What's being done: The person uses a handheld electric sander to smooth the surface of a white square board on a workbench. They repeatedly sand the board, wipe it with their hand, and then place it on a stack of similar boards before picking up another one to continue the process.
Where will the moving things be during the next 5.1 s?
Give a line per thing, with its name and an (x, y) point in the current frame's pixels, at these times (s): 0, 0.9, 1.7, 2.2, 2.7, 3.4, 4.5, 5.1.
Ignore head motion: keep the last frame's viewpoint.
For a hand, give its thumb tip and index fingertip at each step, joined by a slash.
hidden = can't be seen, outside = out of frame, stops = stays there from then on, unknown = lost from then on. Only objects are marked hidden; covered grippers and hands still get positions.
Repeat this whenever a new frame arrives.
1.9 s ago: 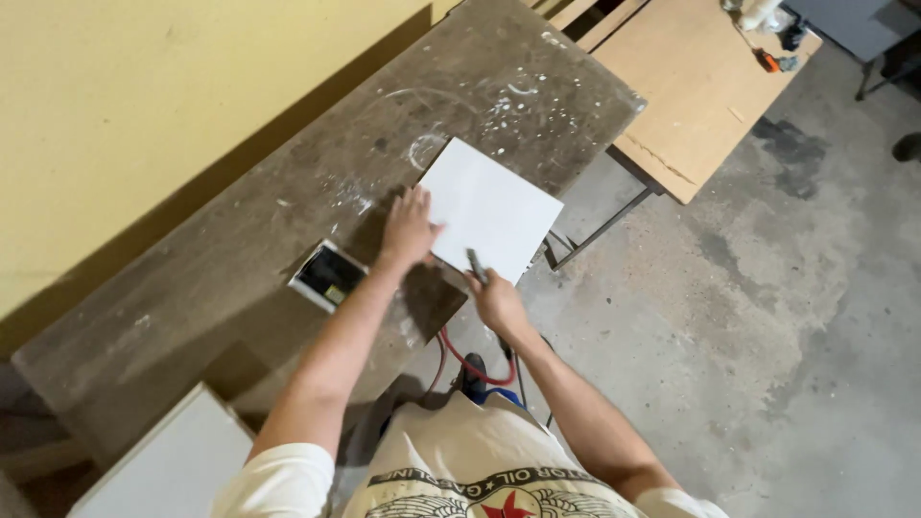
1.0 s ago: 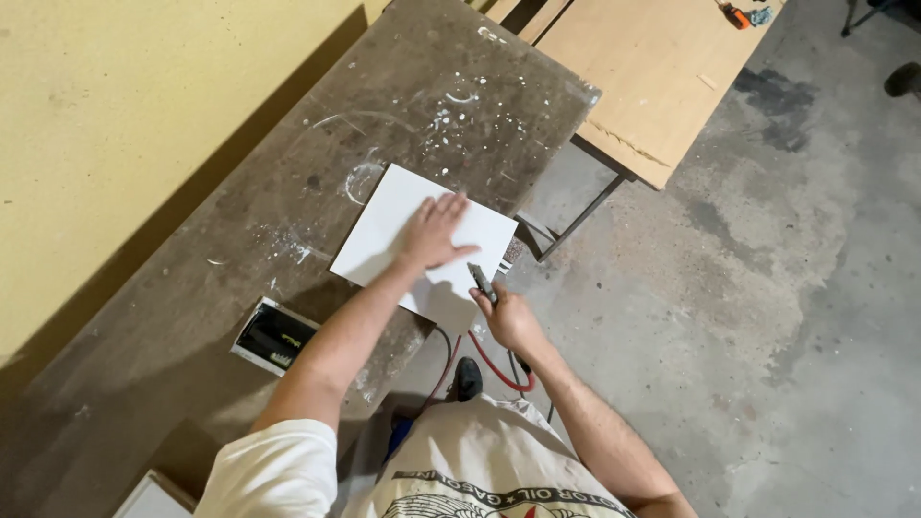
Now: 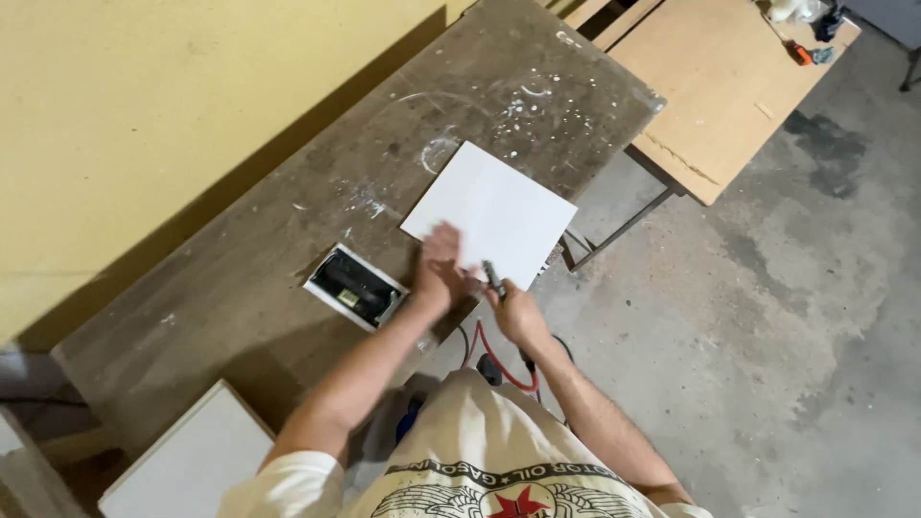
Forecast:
white square board: (489, 219) (484, 223) (166, 423) outside outside outside stops
white square board: (194, 463) (194, 463) (194, 463) (241, 494) (239, 487) (409, 294) (491, 220) (491, 220)
air blow gun with red hose: (494, 281) (217, 284) (241, 297) (255, 305) (255, 305) (255, 305) (245, 288) (332, 300)
left hand: (478, 276)/(457, 240) (262, 298)/(271, 315) (147, 466)/(142, 455) outside outside (352, 309)/(337, 296) (307, 282)/(275, 291) (352, 328)/(355, 330)
right hand: (478, 299)/(492, 302) (531, 250)/(538, 263) (293, 365)/(304, 373) outside/(310, 498) outside/(308, 492) (473, 335)/(478, 316) (477, 290)/(474, 288) (317, 341)/(352, 271)

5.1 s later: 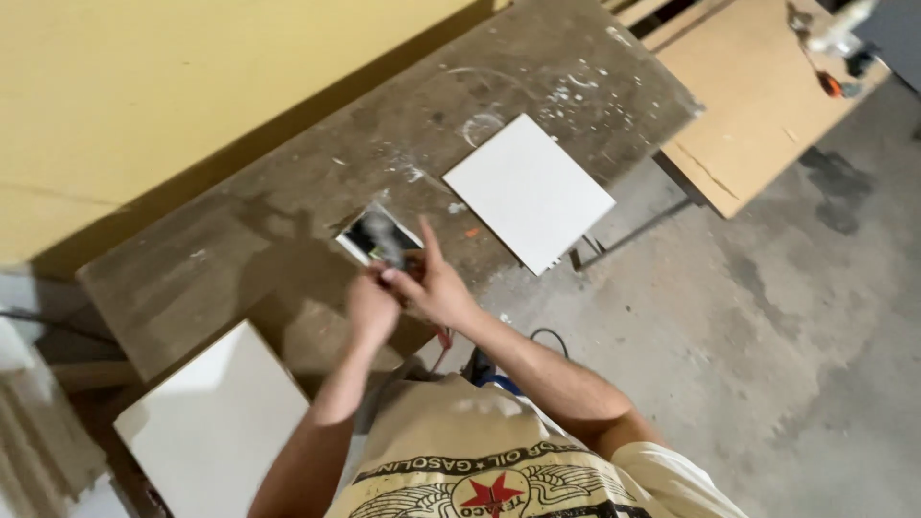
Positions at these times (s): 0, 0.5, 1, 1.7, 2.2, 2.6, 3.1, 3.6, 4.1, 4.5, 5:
air blow gun with red hose: (384, 242) (594, 262) (616, 246) (581, 224) (461, 230) (300, 211) (332, 198) (336, 209) stops
black hand sander: (374, 239) (374, 239) (374, 239) (374, 239) (374, 239) (383, 247) (576, 214) (554, 144) (516, 135) (541, 158) (538, 219)
left hand: (394, 274)/(395, 278) (513, 205)/(503, 177) (548, 167)/(528, 131) (562, 228)/(559, 179) (490, 300)/(498, 316) (336, 241)/(335, 259) (368, 216)/(349, 206) (507, 223)/(460, 173) stops
right hand: (378, 272)/(413, 212) (569, 270)/(581, 274) (599, 267)/(597, 261) (569, 239)/(580, 232) (443, 233)/(459, 202) (389, 255)/(398, 231) (572, 212)/(591, 195) (546, 133)/(562, 120) (516, 133)/(523, 111) (543, 162)/(549, 138) (543, 224)/(553, 201)

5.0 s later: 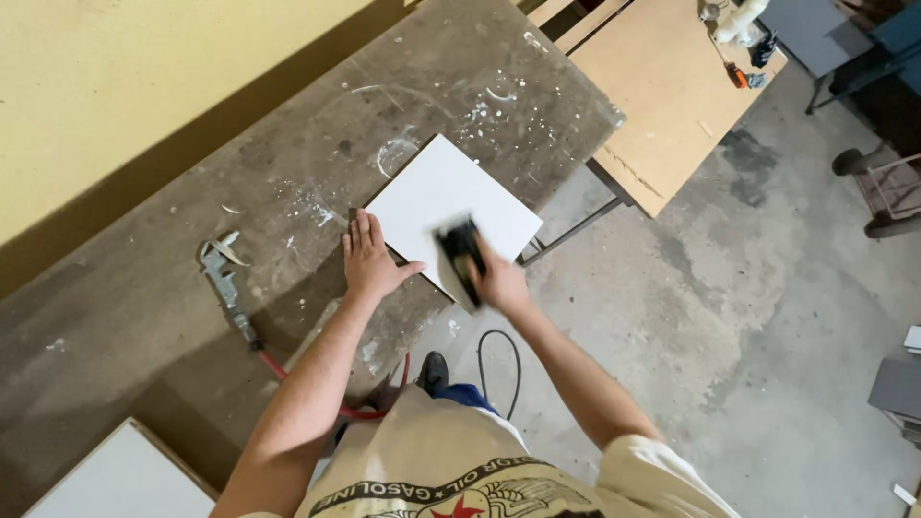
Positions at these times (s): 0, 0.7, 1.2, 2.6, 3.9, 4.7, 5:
air blow gun with red hose: (223, 282) (223, 282) (223, 282) (223, 282) (215, 275) (421, 278) (456, 281)
black hand sander: (462, 260) (462, 222) (465, 229) (502, 198) (340, 284) (272, 331) (272, 331)
left hand: (426, 272)/(371, 217) (382, 237)/(357, 208) (430, 264)/(372, 213) (414, 253)/(379, 220) (241, 275)/(215, 269) (409, 402)/(406, 350) (392, 268)/(395, 263)
right hand: (468, 265)/(476, 238) (465, 225)/(473, 198) (468, 230)/(476, 205) (506, 196)/(511, 172) (343, 283)/(346, 255) (399, 317)/(426, 276) (439, 309)/(460, 283)

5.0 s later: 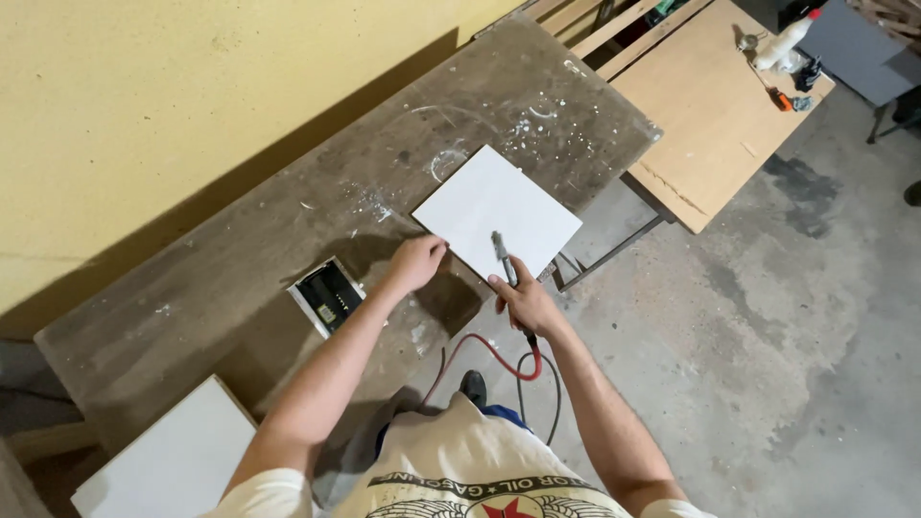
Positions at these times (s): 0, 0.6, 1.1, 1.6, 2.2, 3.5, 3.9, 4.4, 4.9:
white square board: (497, 220) (502, 218) (514, 206) (521, 210) (505, 227) (68, 433) outside outside outside
white square board: (173, 458) (173, 458) (173, 458) (173, 458) (173, 458) (173, 458) (209, 513) (223, 493) (191, 481)
air blow gun with red hose: (504, 259) (540, 250) (601, 261) (540, 309) (459, 259) (367, 253) stops
left hand: (445, 249)/(448, 247) (494, 199)/(475, 163) (591, 252)/(592, 209) (511, 300)/(512, 255) (449, 322)/(470, 329) (91, 490)/(97, 469) outside outside outside
right hand: (489, 276)/(508, 260) (535, 263)/(539, 266) (599, 267)/(599, 277) (534, 322)/(541, 319) (460, 278)/(472, 259) (294, 382)/(277, 399) outside/(286, 471) (303, 482)/(316, 449) (277, 488)/(277, 455)

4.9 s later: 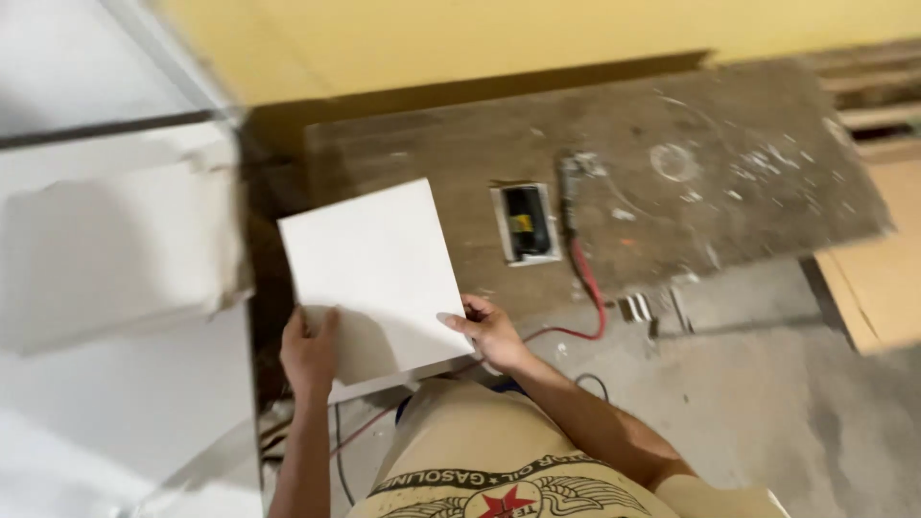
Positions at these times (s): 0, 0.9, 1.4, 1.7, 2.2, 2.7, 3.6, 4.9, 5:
white square board: (376, 281) (684, 241) (723, 220) (723, 220) (719, 223) (710, 224) (722, 218) (746, 211) (740, 211)
air blow gun with red hose: (570, 187) (571, 177) (698, 229) (739, 286) (769, 281) (795, 279) (706, 229) (529, 153) (529, 153)
black hand sander: (525, 223) (525, 223) (525, 223) (525, 223) (525, 223) (525, 223) (525, 223) (753, 249) (745, 214)
left hand: (334, 311)/(299, 314) (575, 203)/(545, 188) (666, 271)/(653, 274) (669, 294)/(663, 291) (684, 264)/(719, 226) (747, 240)/(753, 195) (661, 291)/(661, 291) (684, 239)/(652, 186) (682, 240)/(647, 188)
right hand: (443, 319)/(447, 297) (739, 283)/(740, 277) (680, 247)/(738, 232) (707, 288)/(701, 311) (727, 291)/(728, 312) (752, 286)/(745, 311) (673, 223)/(671, 239) (759, 241)/(781, 237) (746, 204)/(766, 198)

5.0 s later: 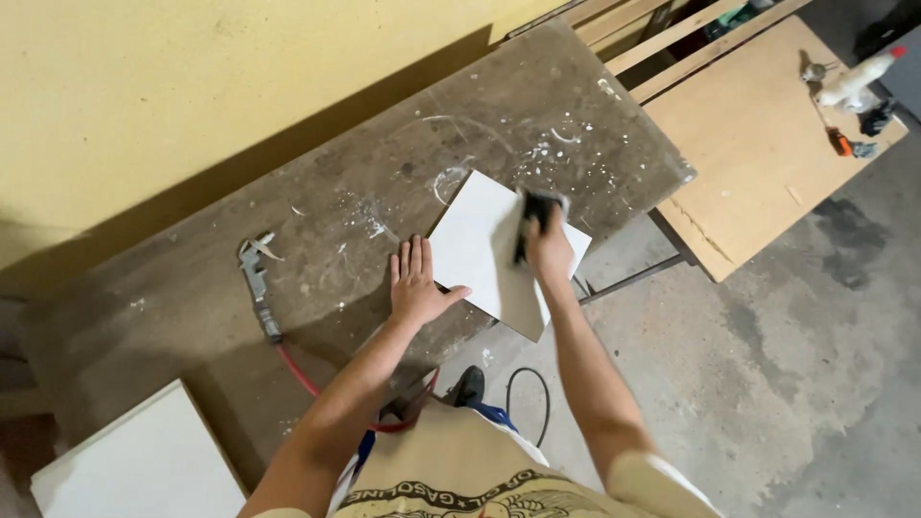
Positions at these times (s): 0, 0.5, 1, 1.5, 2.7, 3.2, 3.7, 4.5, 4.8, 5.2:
black hand sander: (538, 227) (508, 196) (467, 198) (473, 234) (496, 265) (515, 296) (529, 261) (485, 267) (492, 299) (510, 302)
left hand: (472, 291)/(427, 242) (471, 291)/(425, 241) (468, 294)/(422, 241) (467, 293)/(421, 242) (467, 292)/(421, 242) (465, 294)/(420, 242) (461, 199)/(461, 188) (455, 201)/(462, 194) (444, 211)/(463, 199) (426, 244)/(466, 200)
right hand: (531, 220)/(551, 205) (508, 192)/(521, 170) (470, 196)/(479, 173) (477, 237)/(484, 208) (500, 265)/(516, 240) (512, 308)/(525, 277) (528, 261)/(545, 237) (489, 272)/(494, 241) (494, 312)/(495, 281) (515, 311)/(520, 278)

